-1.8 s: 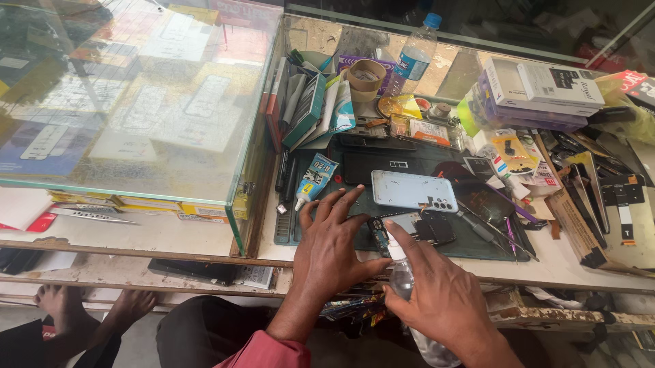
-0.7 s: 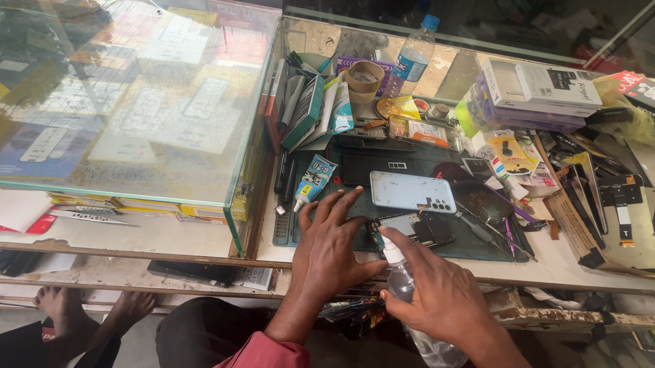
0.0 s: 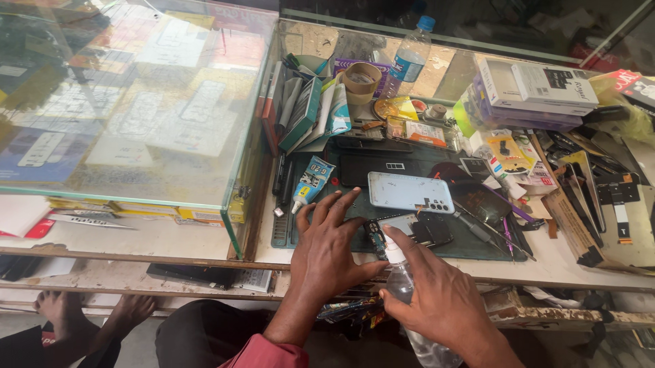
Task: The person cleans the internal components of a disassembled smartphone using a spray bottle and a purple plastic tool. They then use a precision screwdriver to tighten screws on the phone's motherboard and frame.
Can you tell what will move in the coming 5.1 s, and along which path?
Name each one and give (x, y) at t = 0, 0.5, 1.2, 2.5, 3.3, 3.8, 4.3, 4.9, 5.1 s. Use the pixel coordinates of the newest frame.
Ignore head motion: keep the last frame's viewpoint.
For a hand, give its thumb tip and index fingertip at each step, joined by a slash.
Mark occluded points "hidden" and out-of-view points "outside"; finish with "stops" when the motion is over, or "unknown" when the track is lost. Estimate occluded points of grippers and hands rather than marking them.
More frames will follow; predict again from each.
clear spray bottle: (413, 305) (425, 306) (651, 228) (605, 218) stops
purple plastic toothbrush: (515, 209) (515, 209) (515, 209) (466, 196) (418, 238) (408, 245) (402, 237) stops
right hand: (385, 296)/(392, 222) (384, 298)/(390, 220) (580, 219)/outside (502, 224)/(493, 202) (457, 266)/(436, 234) (441, 258)/(422, 235) (425, 240)/(413, 226) (412, 235)/(411, 227) (411, 233)/(410, 225)

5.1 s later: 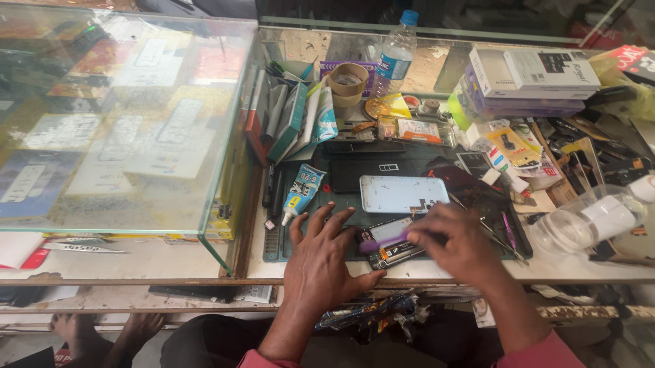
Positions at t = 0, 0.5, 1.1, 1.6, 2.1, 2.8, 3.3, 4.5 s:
left hand: (381, 278)/(354, 238) (380, 279)/(355, 235) (381, 280)/(356, 237) (391, 284)/(355, 228) (387, 278)/(360, 233) (385, 275)/(361, 229) (387, 276)/(359, 227) (385, 274)/(358, 224)
right hand: (408, 239)/(407, 230) (410, 243)/(407, 234) (407, 250)/(405, 239) (424, 237)/(420, 224) (416, 241)/(413, 231) (408, 245)/(405, 235) (417, 243)/(412, 232) (419, 236)/(420, 221)

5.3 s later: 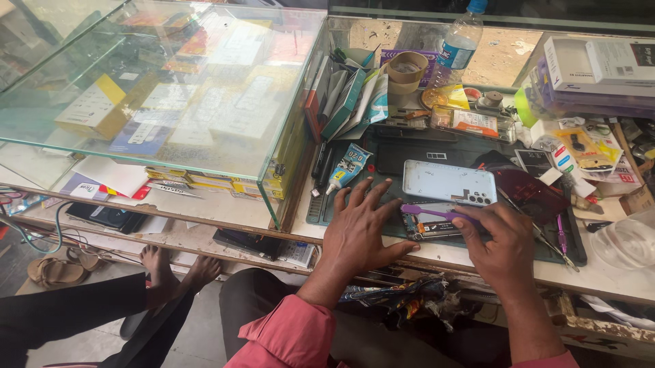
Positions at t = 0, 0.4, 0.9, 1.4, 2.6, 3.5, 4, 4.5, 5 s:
purple plastic toothbrush: (438, 213) (438, 214) (440, 213) (435, 220) (433, 228) (437, 223) (436, 224) (445, 213) (441, 214)
left hand: (415, 250)/(395, 201) (417, 250)/(397, 200) (417, 249)/(397, 199) (416, 250)/(397, 203) (416, 251)/(397, 206) (418, 251)/(398, 206) (417, 252)/(398, 207) (418, 248)/(390, 195) (325, 212)/(312, 187)

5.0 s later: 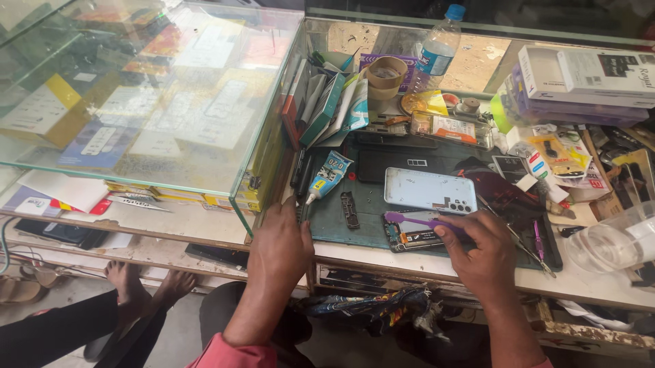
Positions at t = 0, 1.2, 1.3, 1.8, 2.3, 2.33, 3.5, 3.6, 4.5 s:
left hand: (306, 222)/(292, 196) (301, 215)/(308, 218) (299, 211)/(306, 213) (291, 215)/(282, 202) (347, 294)/(345, 259) (349, 295)/(346, 259) (384, 318)/(357, 271) (390, 277)/(362, 243) (401, 262)/(382, 216)

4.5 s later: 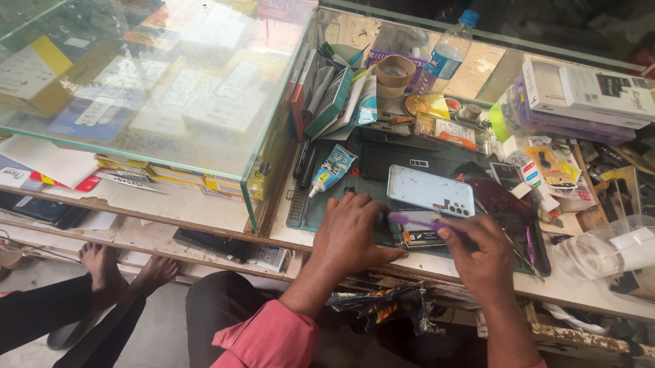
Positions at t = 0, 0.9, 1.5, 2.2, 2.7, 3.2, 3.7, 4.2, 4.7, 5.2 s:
purple plastic toothbrush: (426, 223) (421, 232) (422, 229) (423, 231) (422, 236) (417, 235) (417, 233) (418, 232) (416, 234) (428, 229)

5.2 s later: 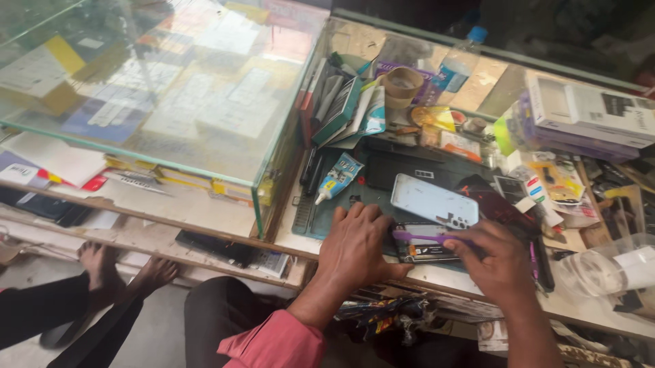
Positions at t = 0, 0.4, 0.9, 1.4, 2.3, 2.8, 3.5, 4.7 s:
purple plastic toothbrush: (430, 238) (432, 242) (425, 240) (423, 244) (418, 250) (417, 247) (431, 234) (431, 229)
right hand: (442, 247)/(443, 234) (445, 249)/(447, 239) (440, 248)/(441, 237) (439, 250)/(440, 238) (435, 257)/(436, 243) (430, 254)/(431, 240) (445, 242)/(448, 229) (444, 237)/(450, 228)

